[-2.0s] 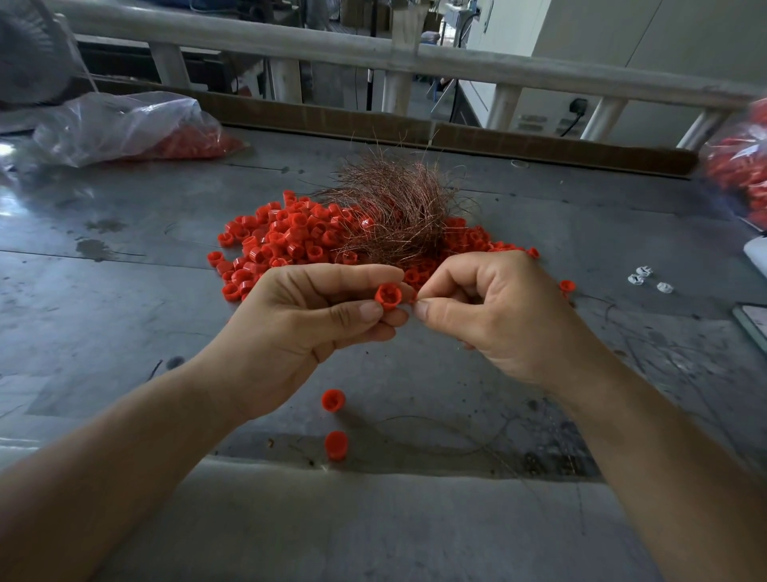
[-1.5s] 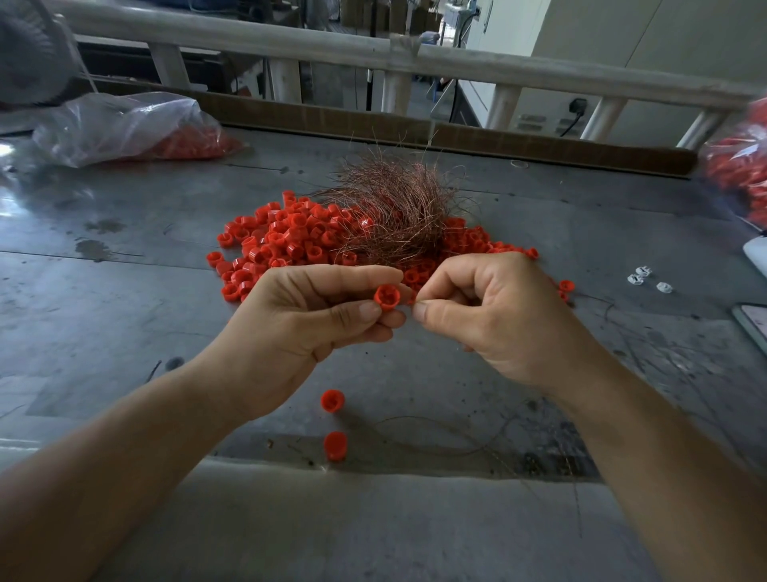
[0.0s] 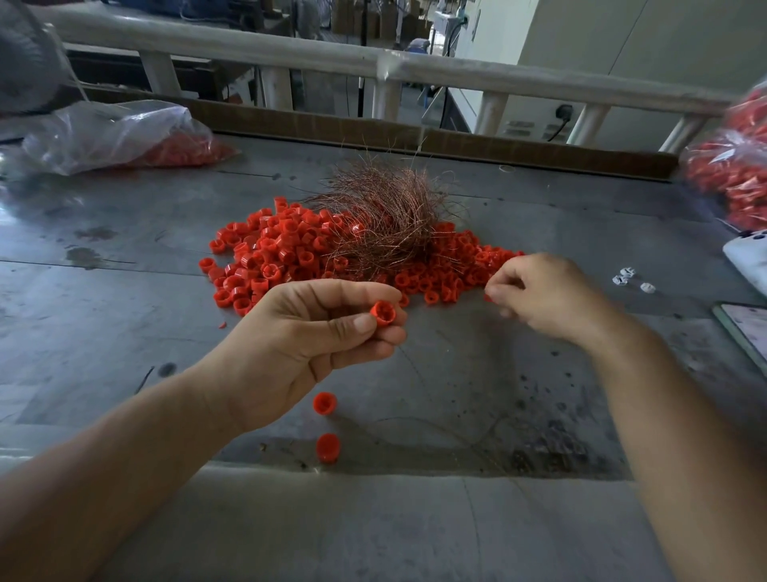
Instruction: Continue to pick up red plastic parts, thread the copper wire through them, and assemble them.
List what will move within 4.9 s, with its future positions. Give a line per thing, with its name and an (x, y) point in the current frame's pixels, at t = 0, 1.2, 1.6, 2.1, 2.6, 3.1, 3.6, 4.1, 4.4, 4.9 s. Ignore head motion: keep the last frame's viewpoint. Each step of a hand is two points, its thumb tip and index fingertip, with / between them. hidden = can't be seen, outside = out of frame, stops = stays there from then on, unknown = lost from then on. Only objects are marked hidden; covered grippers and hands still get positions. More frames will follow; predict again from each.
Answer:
red plastic cap: (382, 313) (382, 314) (376, 310) (376, 314) (380, 320) (385, 332) (389, 330) (371, 305) (365, 328) (338, 424)
small red plastic insert: hidden (409, 291) (389, 309) (381, 313) (384, 319) hidden hidden hidden hidden hidden
copper wire strand: (415, 371) (410, 380) (400, 379) (394, 386) (390, 386) (389, 395) (424, 385) (456, 375) (475, 370) (459, 428)
left hand: (372, 333)/(402, 302) (370, 331)/(395, 310) (367, 330)/(390, 309) (371, 330)/(396, 312) (370, 339)/(399, 316) (375, 345)/(395, 301) (402, 353)/(401, 271) (367, 306)/(392, 286) (339, 280)/(358, 287) (311, 315)/(313, 293)
right hand: (486, 282)/(485, 295) (407, 289)/(402, 284) (376, 325)/(371, 292) (370, 330)/(363, 294) (370, 330)/(370, 304) (374, 352)/(349, 297) (364, 344)/(365, 339) (384, 354)/(377, 324) (392, 344)/(398, 344) (361, 399)/(368, 392)

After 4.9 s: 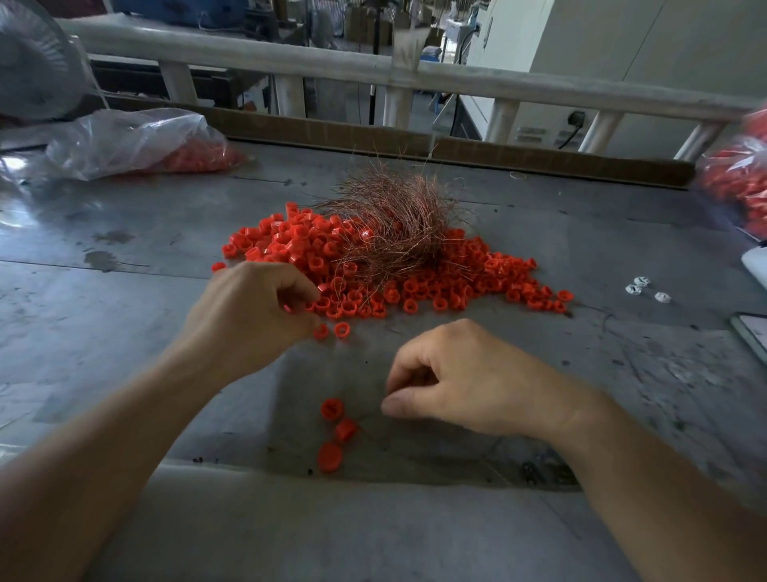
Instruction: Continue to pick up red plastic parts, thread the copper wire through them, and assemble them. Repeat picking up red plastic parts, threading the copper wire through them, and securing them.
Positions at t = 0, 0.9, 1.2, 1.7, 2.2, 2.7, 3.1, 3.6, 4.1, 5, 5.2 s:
red plastic cap: hidden hidden (279, 276) (311, 291) (353, 311) (356, 314) (355, 316) (360, 311) (377, 309) (385, 298) (386, 298)
copper wire strand: hidden hidden hidden hidden (394, 303) (416, 301) (413, 276) (547, 179) (393, 302) (405, 304) (406, 303)
left hand: (320, 320)/(323, 298) (291, 293)/(298, 273) (285, 278)/(295, 267) (379, 333)/(353, 231) (373, 339)/(380, 308) (373, 337)/(380, 306) (374, 343)/(384, 296) (370, 344)/(383, 302) (388, 344)/(403, 295) (380, 324)/(402, 274) (363, 317)/(399, 273)
right hand: (368, 406)/(376, 399) (385, 354)/(397, 361) (398, 335)/(406, 344) (385, 307)/(378, 256) (392, 301)/(388, 293) (423, 300)/(413, 277) (419, 279)/(415, 248) (574, 173)/(568, 156) (393, 304)/(393, 295) (411, 300)/(413, 311) (414, 298)/(415, 309)

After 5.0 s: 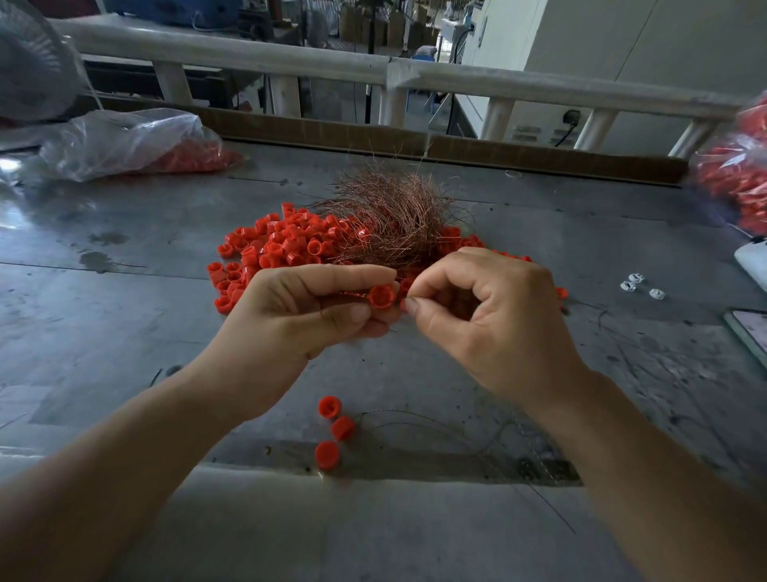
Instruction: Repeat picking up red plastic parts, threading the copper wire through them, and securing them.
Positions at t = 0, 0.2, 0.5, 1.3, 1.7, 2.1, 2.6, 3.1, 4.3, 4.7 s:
red plastic cap: (381, 295) (382, 295) (380, 294) (377, 301) (385, 310) (386, 311) (388, 317) (389, 322) (382, 313) (386, 318)
small red plastic insert: hidden hidden hidden hidden hidden hidden (545, 233) (413, 284) (390, 312) (393, 318)
copper wire strand: (400, 301) (402, 300) (402, 299) (400, 315) (444, 349) (456, 351) (479, 361) (454, 363) hidden hidden
left hand: (375, 322)/(397, 272) (359, 314)/(395, 270) (366, 313)/(394, 270) (363, 324)/(393, 292) (371, 332)/(398, 299) (371, 330)/(400, 297) (376, 337)/(405, 305) (377, 342)/(410, 312) (373, 334)/(398, 307) (381, 339)/(402, 304)
right hand: (407, 298)/(409, 309) (409, 295)/(411, 307) (410, 295)/(412, 306) (375, 323)/(385, 326) (513, 266)/(513, 263) (511, 283)/(509, 283) (542, 234)/(547, 220) (418, 301)/(396, 276) (371, 333)/(376, 299) (376, 337)/(373, 303)

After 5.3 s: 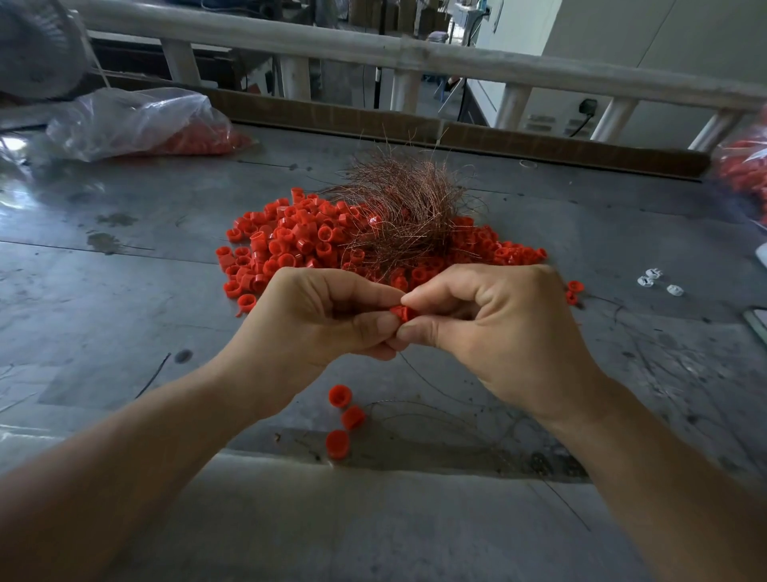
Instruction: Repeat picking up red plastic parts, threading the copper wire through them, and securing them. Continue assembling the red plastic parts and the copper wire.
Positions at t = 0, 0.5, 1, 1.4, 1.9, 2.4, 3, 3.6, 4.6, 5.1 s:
red plastic cap: (399, 314) (399, 317) (412, 341) (411, 336) (394, 309) (363, 382) (336, 418) stops
copper wire strand: (439, 390) (422, 391) (511, 518) (470, 453) (430, 390) (400, 341) (448, 407) stops
red plastic cap: hidden hidden hidden hidden hidden hidden hidden (308, 291) (380, 309) (386, 285)
copper wire strand: hidden hidden hidden hidden hidden hidden hidden hidden (412, 278) (443, 251)
left hand: (393, 335)/(416, 308) (393, 332)/(420, 295) (412, 346)/(428, 288) (443, 363)/(443, 263) (409, 323)/(421, 271) (337, 250)/(347, 245) (312, 291)/(320, 276) (307, 282)/(325, 268) (380, 333)/(405, 291) (387, 311)/(413, 265)
right hand: (387, 332)/(390, 304) (387, 332)/(396, 305) (394, 366)/(371, 314) (395, 350)/(389, 342) (402, 345)/(386, 297) (388, 350)/(389, 350) (380, 380)/(379, 368) (414, 311)/(405, 301) (425, 282)/(419, 267) (444, 252)/(449, 236)

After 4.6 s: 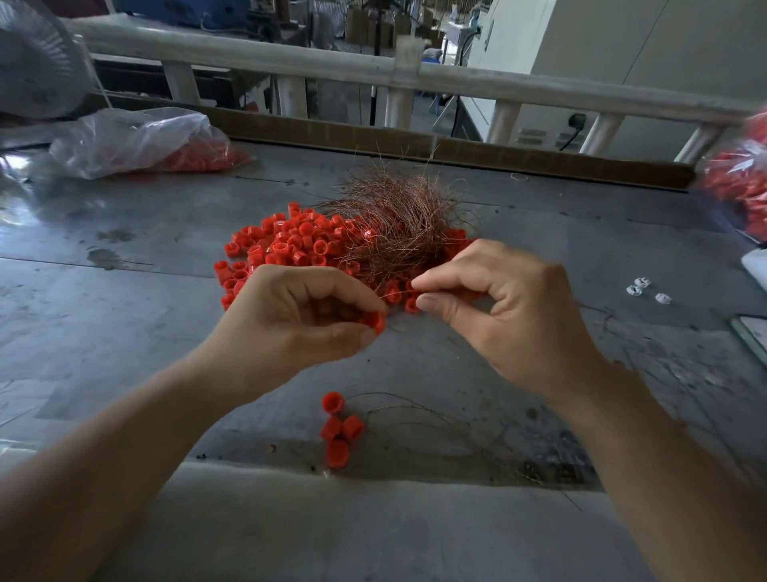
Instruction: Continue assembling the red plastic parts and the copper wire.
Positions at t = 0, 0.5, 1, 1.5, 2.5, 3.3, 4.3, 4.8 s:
red plastic cap: (373, 320) (378, 298) (374, 303) (382, 296) (385, 290) (394, 308) (387, 301) (391, 310)
copper wire strand: (404, 290) (433, 264) (410, 287) (399, 298) (408, 294) (414, 339) (438, 353) (444, 367)
left hand: (373, 344)/(396, 303) (379, 323)/(403, 278) (398, 343)/(390, 300) (388, 330)/(405, 283) (385, 318)/(402, 269) (382, 323)/(411, 295) (375, 318)/(405, 290) (380, 328)/(410, 301)
right hand: (416, 294)/(411, 280) (434, 265)/(437, 250) (414, 284)/(416, 285) (399, 301)/(398, 303) (413, 294)/(408, 297) (384, 342)/(414, 317) (464, 301)/(473, 294) (432, 287)/(416, 281)

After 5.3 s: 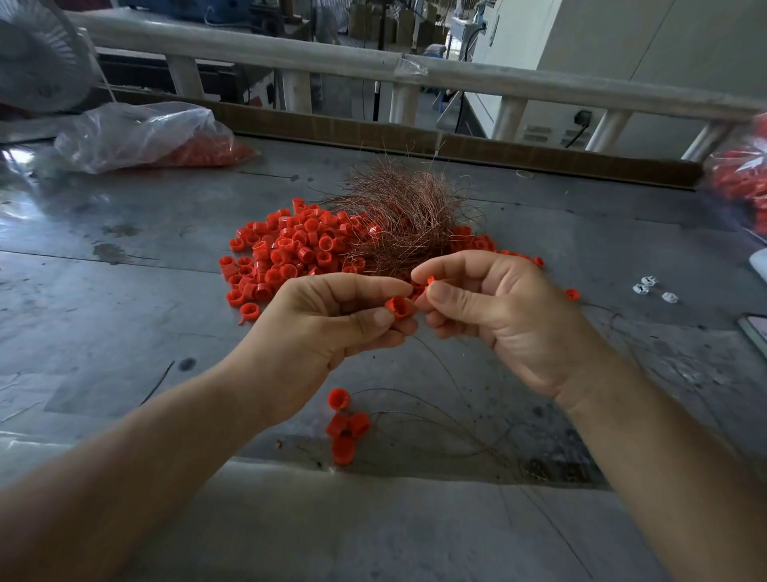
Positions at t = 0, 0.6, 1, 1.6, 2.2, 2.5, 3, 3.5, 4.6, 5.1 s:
red plastic cap: (399, 308) (393, 312) (396, 312) (398, 312) (397, 324) (402, 318) (417, 320) hidden (337, 386) (337, 386)
small red plastic insert: (430, 283) (401, 311) (404, 312) (406, 312) (403, 324) hidden hidden hidden hidden hidden
copper wire strand: (448, 372) (434, 378) (435, 381) (435, 383) (404, 387) (414, 392) (406, 403) (422, 417) (391, 386) (399, 386)
left hand: (387, 325)/(416, 295) (390, 332)/(406, 306) (393, 329)/(413, 304) (395, 328)/(414, 302) (392, 339)/(418, 317) (398, 333)/(417, 297) (417, 321)/(416, 253) (417, 306)/(438, 267) (304, 268)/(304, 251) (311, 300)/(293, 298)
right hand: (430, 296)/(411, 278) (386, 326)/(386, 294) (390, 325)/(389, 290) (395, 328)/(391, 294) (387, 336)/(390, 306) (395, 333)/(388, 302) (382, 336)/(385, 332) (390, 337)/(379, 332) (379, 390)/(378, 386) (379, 368)/(396, 371)

